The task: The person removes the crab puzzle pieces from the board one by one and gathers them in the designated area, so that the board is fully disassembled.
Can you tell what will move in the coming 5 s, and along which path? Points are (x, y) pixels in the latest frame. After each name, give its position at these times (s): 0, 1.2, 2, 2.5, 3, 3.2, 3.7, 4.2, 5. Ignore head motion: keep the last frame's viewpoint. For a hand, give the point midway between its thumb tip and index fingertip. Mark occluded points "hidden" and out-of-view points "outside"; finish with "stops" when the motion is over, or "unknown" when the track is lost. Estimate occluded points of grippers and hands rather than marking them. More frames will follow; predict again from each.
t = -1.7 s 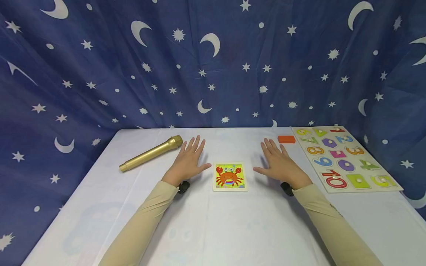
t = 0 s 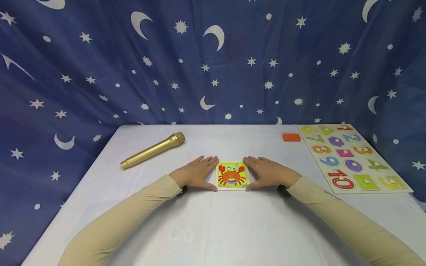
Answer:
right hand: (243, 175) (238, 167) (237, 167) (234, 167) (233, 169) (230, 169) (227, 171) stops

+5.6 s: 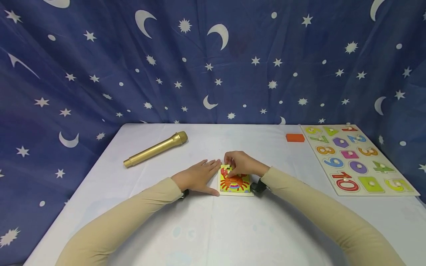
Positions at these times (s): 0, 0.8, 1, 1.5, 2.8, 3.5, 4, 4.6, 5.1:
yellow puzzle piece with red claw: (226, 170) (226, 167) (228, 160) (229, 136) (222, 141) stops
right hand: (226, 171) (228, 167) (230, 160) (231, 137) (227, 139) (235, 163) (232, 172) (231, 176) (231, 176)

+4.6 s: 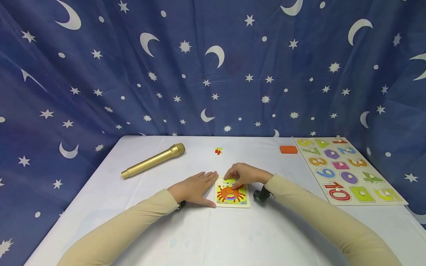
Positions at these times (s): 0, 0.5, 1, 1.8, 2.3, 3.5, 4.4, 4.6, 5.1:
yellow puzzle piece with crab eyes: (230, 183) (230, 182) (230, 181) (230, 181) (230, 178) (227, 149) stops
right hand: (227, 185) (227, 185) (228, 184) (230, 183) (230, 179) (229, 151) (230, 150) (232, 151) (240, 174)

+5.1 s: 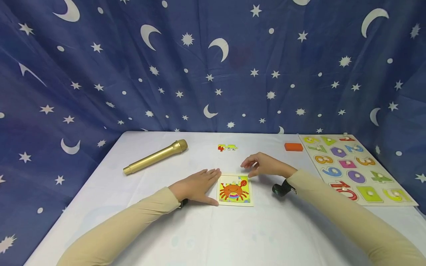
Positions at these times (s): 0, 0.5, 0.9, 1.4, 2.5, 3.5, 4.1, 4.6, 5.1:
yellow puzzle piece with red claw: (244, 182) (244, 182) (244, 182) (244, 181) (243, 181) (244, 180) (244, 176) (247, 150) (244, 147)
right hand: (244, 172) (242, 184) (242, 185) (242, 184) (241, 182) (243, 181) (244, 177) (246, 152) (244, 148)

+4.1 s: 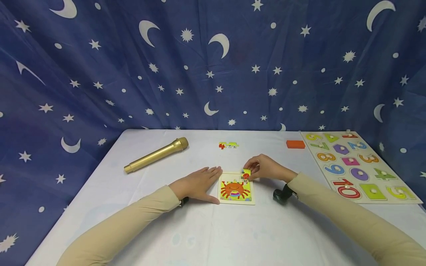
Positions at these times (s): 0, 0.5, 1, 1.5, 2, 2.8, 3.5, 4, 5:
yellow puzzle piece with red claw: (246, 174) (248, 148) (245, 145) stops
right hand: (246, 175) (247, 150) (245, 146) (243, 146) (244, 146) (243, 147) (243, 147) (243, 146) (243, 176)

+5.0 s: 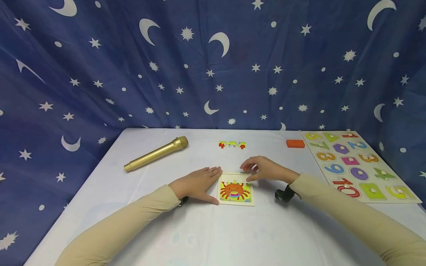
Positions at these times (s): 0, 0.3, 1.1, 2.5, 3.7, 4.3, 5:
right hand: (242, 175) (235, 184) (229, 189) stops

